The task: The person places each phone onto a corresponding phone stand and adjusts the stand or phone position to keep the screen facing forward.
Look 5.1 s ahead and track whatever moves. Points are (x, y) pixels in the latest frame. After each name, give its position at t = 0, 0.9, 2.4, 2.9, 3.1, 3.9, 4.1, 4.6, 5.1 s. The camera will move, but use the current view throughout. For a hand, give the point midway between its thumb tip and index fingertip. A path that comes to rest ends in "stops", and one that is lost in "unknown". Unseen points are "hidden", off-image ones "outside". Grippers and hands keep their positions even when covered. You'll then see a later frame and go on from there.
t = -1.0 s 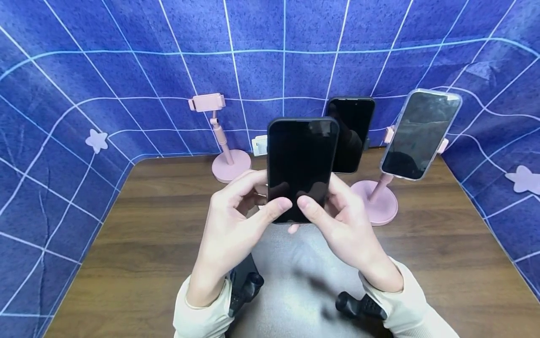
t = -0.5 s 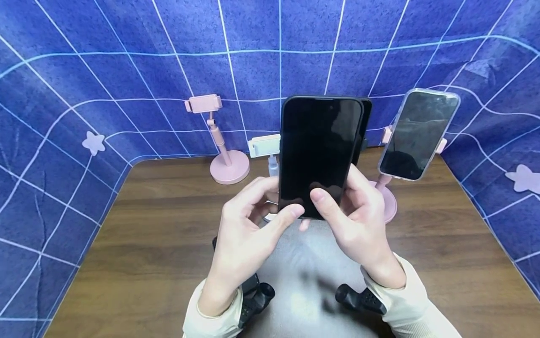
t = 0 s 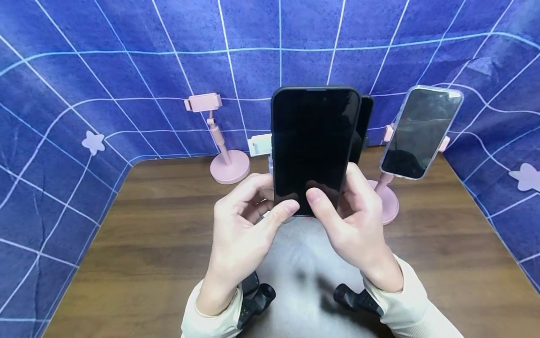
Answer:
black smartphone in dark case: (313, 150) (297, 139) (296, 141) (296, 140) (295, 140) (295, 141) (295, 140) (291, 140) (286, 140)
left hand: (287, 195) (279, 189) (279, 195) (283, 190) (284, 187) (285, 185) (285, 185) (282, 180) (273, 172)
right hand: (306, 178) (303, 183) (305, 187) (302, 183) (303, 181) (300, 179) (301, 179) (295, 176) (291, 174)

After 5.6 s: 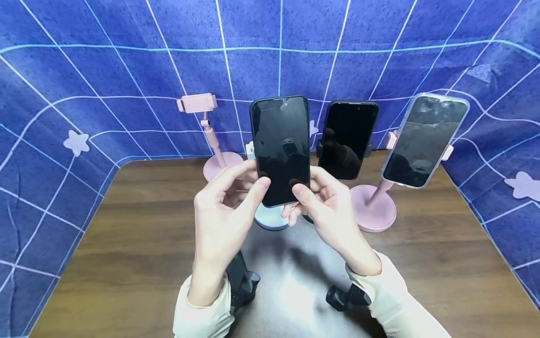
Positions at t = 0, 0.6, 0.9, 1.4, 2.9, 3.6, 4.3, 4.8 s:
black smartphone in dark case: (281, 150) (283, 146) (281, 144) (277, 146) (267, 148) (266, 149) (262, 145) (261, 146)
left hand: (258, 174) (243, 159) (247, 150) (253, 147) (247, 150) (246, 149) (243, 145) (244, 145)
right hand: (286, 182) (283, 174) (281, 171) (280, 169) (273, 173) (283, 149) (277, 148) (283, 152)

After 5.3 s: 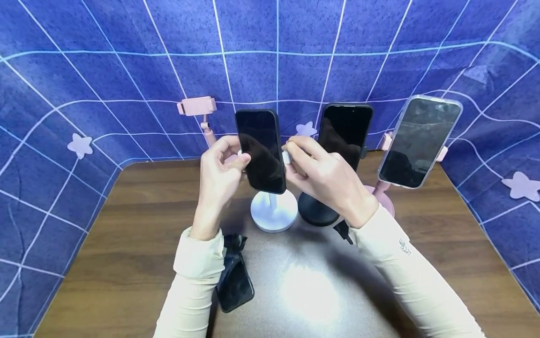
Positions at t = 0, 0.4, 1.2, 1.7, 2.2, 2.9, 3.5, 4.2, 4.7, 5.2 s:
left hand: (242, 151) (241, 152) (245, 153) (247, 151) (248, 150) (249, 153) (250, 159) (258, 195) (252, 198) (236, 191)
right hand: (285, 156) (286, 155) (282, 153) (282, 153) (282, 148) (282, 147) (281, 158) (274, 195) (264, 208) (250, 219)

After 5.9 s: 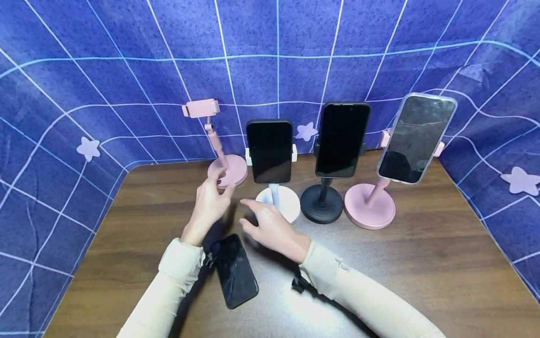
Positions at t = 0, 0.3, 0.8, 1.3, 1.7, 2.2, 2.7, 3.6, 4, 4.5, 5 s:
pink phone stand: (217, 145) (217, 145) (217, 145) (217, 145) (217, 145) (217, 145) (217, 144) (218, 151) (218, 158) (215, 166) (213, 172)
left hand: (223, 176) (217, 171) (218, 167) (213, 162) (209, 151) (205, 142) (208, 138) (210, 145) (213, 149) (210, 156) (205, 166)
right hand: (235, 209) (234, 203) (233, 195) (227, 192) (224, 186) (219, 185) (222, 193) (227, 197) (227, 200) (227, 203) (228, 209)

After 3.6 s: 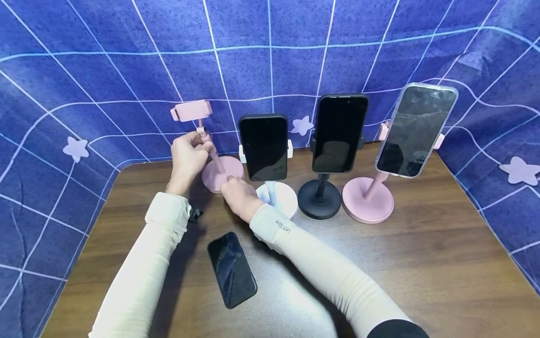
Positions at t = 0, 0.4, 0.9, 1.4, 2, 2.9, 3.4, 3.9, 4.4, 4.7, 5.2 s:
pink phone stand: (211, 148) (210, 156) (208, 164) (206, 171) (205, 176) (207, 185) (209, 189) (210, 191) (212, 193) stops
left hand: (203, 142) (207, 147) (203, 154) (199, 165) (199, 171) (203, 182) (206, 186) (207, 189) (209, 190) (209, 191) (208, 208)
right hand: (223, 195) (223, 198) (223, 201) (224, 208) (224, 211) (233, 219) (235, 226) (238, 228) (239, 232) (239, 229) (235, 247)

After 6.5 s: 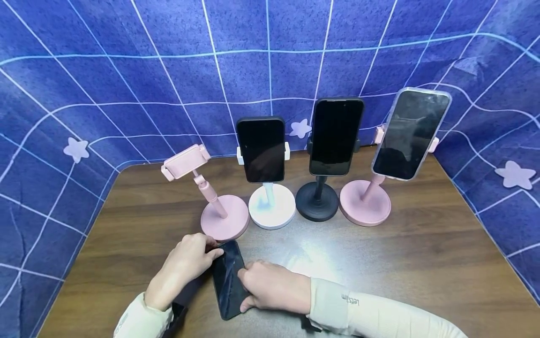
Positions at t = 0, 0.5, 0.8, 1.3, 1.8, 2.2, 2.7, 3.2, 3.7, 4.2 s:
black smartphone: (229, 280) (228, 279) (230, 272) (231, 258) (226, 229) (232, 197) (276, 159) (305, 141) (283, 148) (288, 150)
left hand: (215, 251) (213, 247) (216, 241) (212, 225) (204, 199) (220, 186) (258, 193) (276, 196) (273, 196) (279, 201)
right hand: (238, 300) (238, 301) (237, 279) (235, 271) (235, 248) (241, 217) (274, 191) (298, 177) (298, 179) (305, 178)

